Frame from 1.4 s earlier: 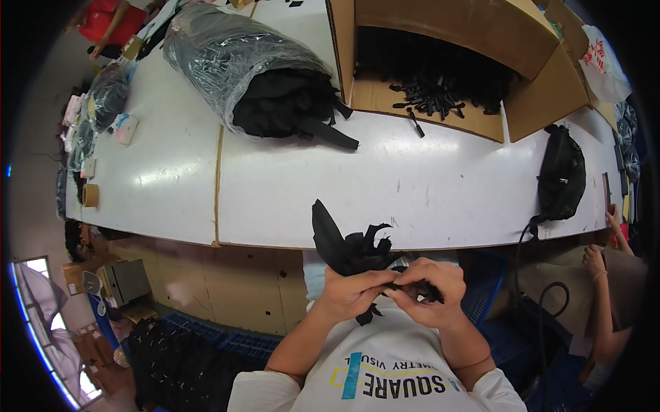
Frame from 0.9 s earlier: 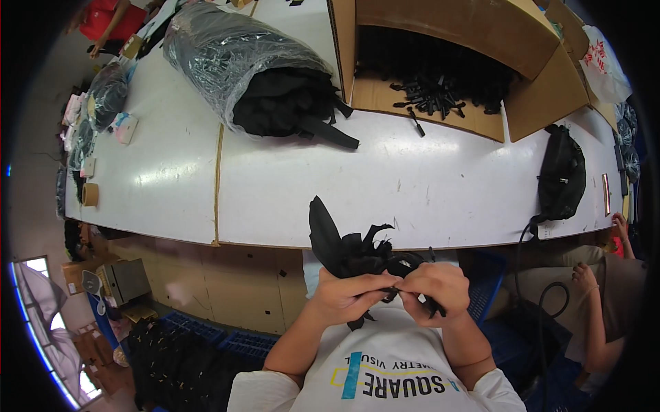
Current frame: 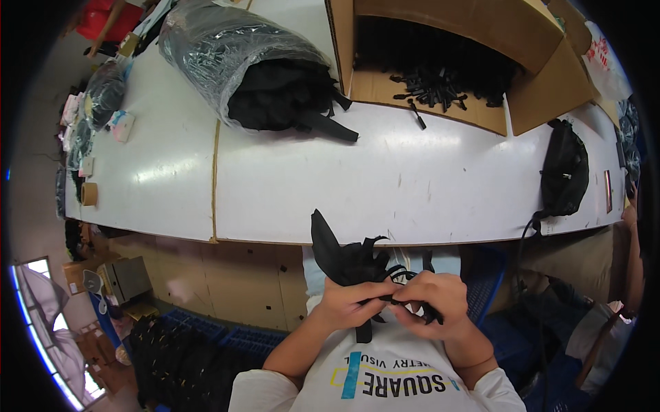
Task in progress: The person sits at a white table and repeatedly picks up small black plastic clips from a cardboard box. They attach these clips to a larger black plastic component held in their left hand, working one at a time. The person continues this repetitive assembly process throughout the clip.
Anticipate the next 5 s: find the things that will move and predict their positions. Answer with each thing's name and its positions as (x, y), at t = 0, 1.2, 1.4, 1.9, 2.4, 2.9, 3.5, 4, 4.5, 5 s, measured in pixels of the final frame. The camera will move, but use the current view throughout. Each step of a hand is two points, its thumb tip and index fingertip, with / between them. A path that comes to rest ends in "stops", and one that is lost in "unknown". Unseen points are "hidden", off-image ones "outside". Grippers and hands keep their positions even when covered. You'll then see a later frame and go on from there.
large bundle of black fabric strips: (354, 264) (352, 261) (347, 261) (348, 264) (350, 263) (358, 262) (364, 260) (367, 253) stops
small bundle of looped black strips with clips: (427, 308) (434, 300) (432, 302) (431, 306) (429, 304) (430, 302) (428, 294) (425, 281) (453, 280) (448, 278)
left hand: (385, 296)/(396, 285) (386, 288)/(392, 280) (382, 286)/(392, 278) (382, 291)/(394, 282) (383, 290)/(393, 281) (388, 289)/(398, 282) (387, 291)/(396, 281) (387, 288)/(392, 281) (399, 288)/(397, 278) (398, 290)/(397, 284)
right hand: (393, 303)/(399, 296) (392, 299)/(399, 287) (392, 298)/(398, 288) (394, 300)/(399, 293) (394, 299)/(399, 292) (394, 300)/(402, 291) (393, 296)/(405, 290) (393, 289)/(401, 281) (422, 277)/(428, 275) (474, 257)/(448, 259)

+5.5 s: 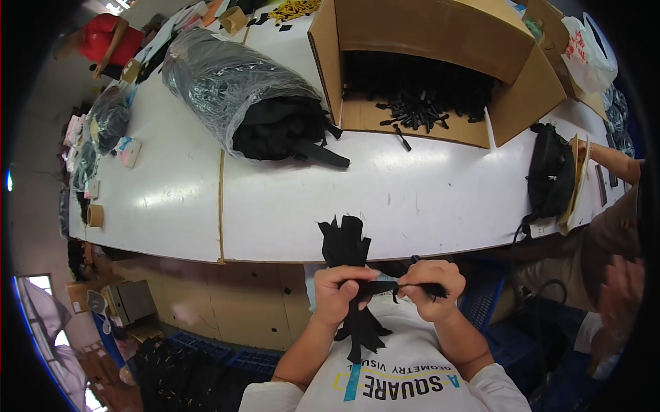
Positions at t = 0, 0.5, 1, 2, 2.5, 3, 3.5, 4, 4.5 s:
large bundle of black fabric strips: (349, 262) (344, 263) (351, 279) (313, 257) (312, 257) (334, 245) (350, 245) (348, 253) (342, 255)
small bundle of looped black strips with clips: (430, 289) (430, 277) (412, 293) (449, 168) (426, 152) (440, 227) (433, 263) stops
small black plastic clip: (404, 141) (404, 141) (404, 141) (403, 143) (402, 144) (401, 206) (398, 238) (394, 241) (385, 252)
left hand: (370, 284)/(379, 277) (386, 289)/(379, 286) (399, 305)/(387, 300) (352, 271)/(346, 270) (350, 270)/(343, 273) (376, 264)/(368, 261) (390, 264)/(393, 254) (387, 265)/(391, 256) (382, 267)/(387, 258)
right hand: (399, 286)/(403, 281) (404, 279)/(406, 267) (389, 295)/(392, 298) (398, 137)/(405, 123) (412, 146)/(414, 137) (418, 221)/(419, 216) (407, 263)/(405, 255) (406, 261)/(401, 254) (407, 259)/(413, 252)

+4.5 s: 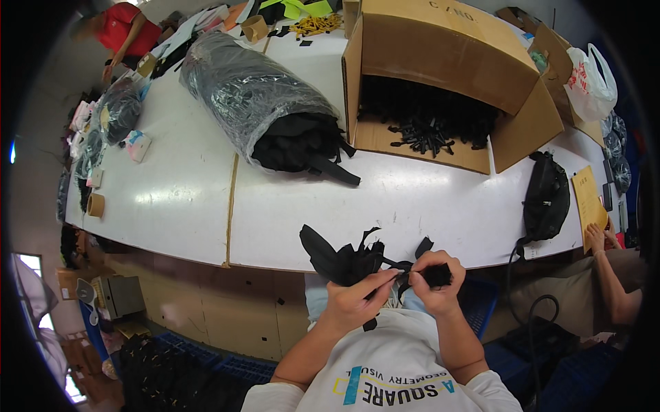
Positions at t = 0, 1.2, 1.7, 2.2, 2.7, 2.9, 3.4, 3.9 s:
small bundle of looped black strips with clips: (436, 274) (442, 270) (438, 279) (436, 289) (432, 291) (431, 291) (426, 298) (421, 281)
small black plastic clip: (394, 264) (405, 272) (398, 270) (403, 258) (398, 262) (397, 264) (400, 261) (400, 259)
left hand: (387, 279)/(393, 271) (390, 283)/(396, 274) (389, 285)/(395, 276) (389, 284)/(395, 276) (390, 284)/(393, 277) (390, 285)/(393, 278) (391, 284)/(391, 275) (382, 288)/(381, 282)
right hand: (410, 272)/(416, 267) (421, 267)/(423, 265) (405, 282)/(415, 275) (407, 284)/(409, 278) (406, 283)/(404, 275) (406, 281)/(403, 274) (407, 282)/(400, 274) (398, 282)/(398, 270)

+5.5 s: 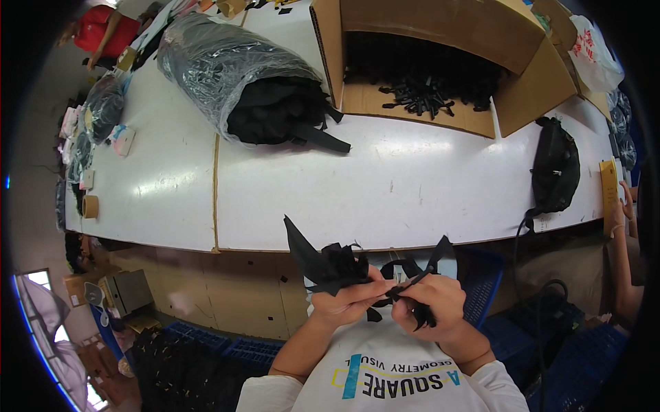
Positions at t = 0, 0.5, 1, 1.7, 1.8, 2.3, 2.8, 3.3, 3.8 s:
large bundle of black fabric strips: (336, 269) (337, 267) (341, 264) (340, 270) (342, 272) (343, 273) (349, 269) (347, 268) (356, 259)
small bundle of looped black strips with clips: (421, 307) (422, 307) (424, 312) (420, 320) (418, 322) (418, 321) (419, 316) (420, 310) (424, 288)
right hand: (398, 296)/(400, 289) (397, 297)/(401, 288) (399, 298)/(402, 292) (389, 308)/(399, 292) (387, 310)/(394, 292) (389, 307)/(393, 290) (392, 303)/(394, 286) (392, 298)/(395, 287) (395, 285)/(402, 277)

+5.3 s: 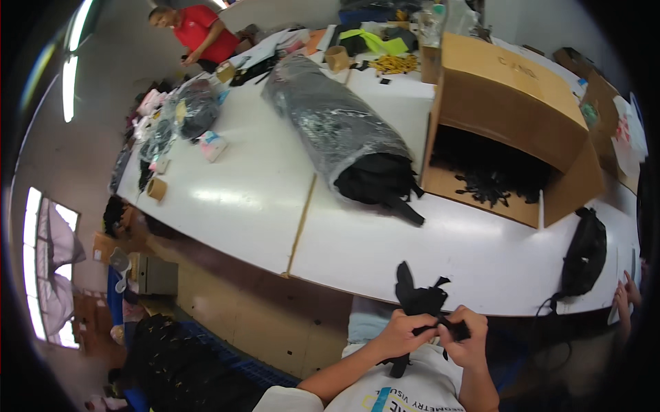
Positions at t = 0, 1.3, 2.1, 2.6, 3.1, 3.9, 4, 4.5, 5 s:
large bundle of black fabric strips: (418, 302) (422, 296) (422, 304) (419, 295) (414, 290) (415, 286) (411, 283) (421, 293) (406, 303)
small bundle of looped black strips with clips: (457, 331) (472, 315) (463, 310) (464, 328) (465, 322) (468, 336) (473, 342) (464, 333) (454, 315)
left hand: (435, 334)/(436, 323) (441, 328)/(442, 319) (434, 341)/(435, 334) (424, 324)/(432, 311) (425, 306)/(430, 296) (420, 304)/(429, 311) (417, 299)/(423, 308) (430, 327)/(434, 317) (437, 321)/(432, 318)
right hand: (440, 330)/(448, 324) (464, 307)/(462, 312) (441, 323)/(444, 321) (446, 319)/(455, 315) (445, 311)/(451, 309) (447, 324)/(453, 321) (454, 332)/(458, 327) (447, 328)/(452, 324) (440, 308)/(437, 322)

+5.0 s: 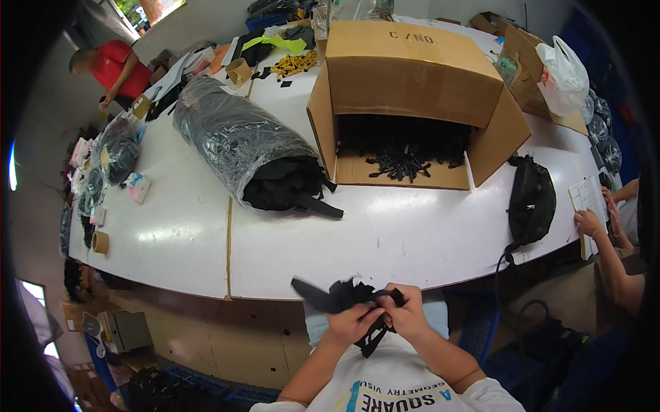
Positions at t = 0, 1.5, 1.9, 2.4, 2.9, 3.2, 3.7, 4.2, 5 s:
large bundle of black fabric strips: (343, 298) (338, 283) (349, 282) (348, 282) (351, 280) (355, 275) (347, 289) stops
small bundle of looped black strips with clips: (395, 299) (450, 220) (426, 270) (426, 280) (427, 296) (422, 304) (421, 300) (418, 302) (412, 306)
small black plastic clip: hidden (420, 219) (398, 273) (395, 282) (393, 281) (393, 279) (391, 289) (388, 298) (382, 292)
left hand: (381, 308)/(374, 307) (364, 298)/(362, 293) (377, 298)/(378, 290) (380, 296)/(382, 287) (382, 295)/(385, 286) (382, 291)/(384, 283) (381, 303)/(385, 294) (379, 307)/(381, 299) (379, 304)/(378, 298)
right hand: (378, 295)/(380, 309) (434, 211)/(435, 214) (410, 272)/(406, 269) (405, 283)/(405, 279) (401, 296)/(402, 290) (393, 300)/(391, 294) (398, 299)/(396, 294) (394, 302)/(392, 297) (392, 300)/(386, 296)

